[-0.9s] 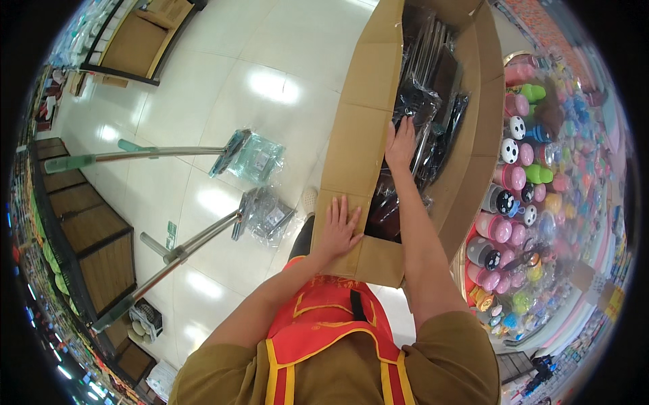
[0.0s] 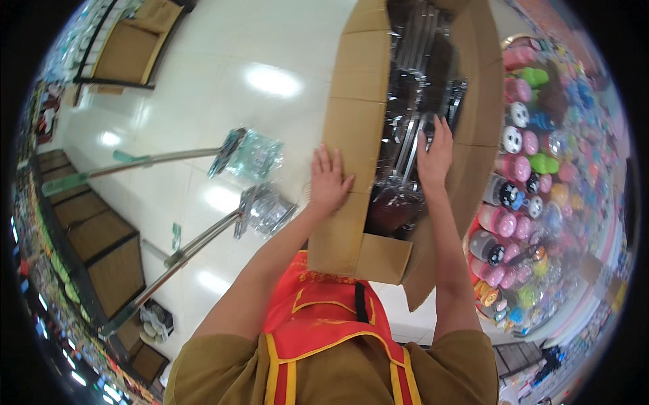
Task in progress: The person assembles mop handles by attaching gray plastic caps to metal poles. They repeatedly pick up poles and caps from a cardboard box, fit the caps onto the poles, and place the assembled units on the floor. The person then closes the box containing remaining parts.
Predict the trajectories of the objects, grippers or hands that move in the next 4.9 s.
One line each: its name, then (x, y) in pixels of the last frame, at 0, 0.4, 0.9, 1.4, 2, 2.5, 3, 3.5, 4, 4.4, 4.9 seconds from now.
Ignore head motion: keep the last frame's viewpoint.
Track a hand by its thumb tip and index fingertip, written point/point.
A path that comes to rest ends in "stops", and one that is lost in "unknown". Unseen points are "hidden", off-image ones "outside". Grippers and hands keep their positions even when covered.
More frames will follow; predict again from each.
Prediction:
long cardboard box: (416, 142) (413, 116) (424, 108) (418, 113) (414, 115) (409, 101) (402, 100) (408, 88) (406, 89) (395, 88) (385, 106)
left hand: (352, 175)/(335, 149) (357, 175)/(340, 148) (358, 194)/(353, 163) (340, 192)/(345, 163) (325, 166)/(341, 159) (365, 40)/(359, 23) (358, 48)/(357, 25) (336, 24)/(341, 22) outside outside (381, 3)/(396, 11)
right hand: (421, 132)/(439, 118) (376, 118)/(390, 123) (384, 127)/(395, 131) (379, 123)/(390, 127) (374, 143)/(384, 145) (371, 140)/(382, 141) (366, 151)/(376, 154) (376, 32)/(383, 36) (376, 42)/(376, 53) (460, 19)/(449, 25) (488, 28)/(476, 32)

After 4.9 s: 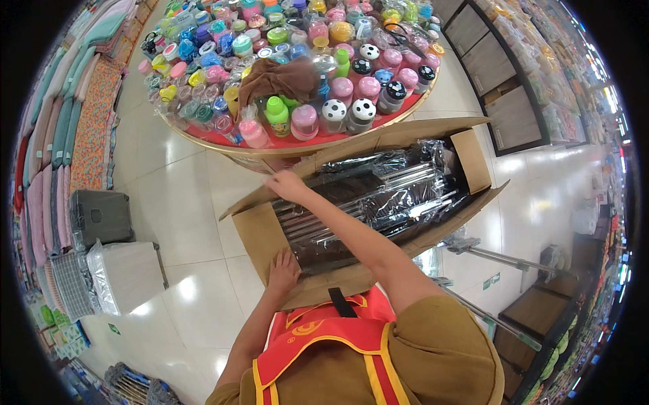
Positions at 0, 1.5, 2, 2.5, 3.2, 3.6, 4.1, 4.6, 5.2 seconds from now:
long cardboard box: (363, 208) (371, 198) (370, 203) (377, 203) (374, 205) (382, 202) (385, 197) (370, 201) (368, 194)
left hand: (298, 271)/(293, 255) (297, 213)/(298, 202) (326, 180)/(316, 159) (342, 201)/(330, 170) (350, 204)/(342, 164) (363, 200)/(364, 159) (358, 195)/(361, 156) (318, 190)/(309, 163) (249, 222)/(245, 206)
right hand: (264, 183)/(273, 189) (364, 238)/(367, 232) (391, 248)/(398, 250) (383, 229)/(389, 235) (387, 229)/(400, 234) (401, 219)/(421, 231) (399, 217)/(420, 229) (388, 241)/(404, 240) (351, 315)/(355, 312)

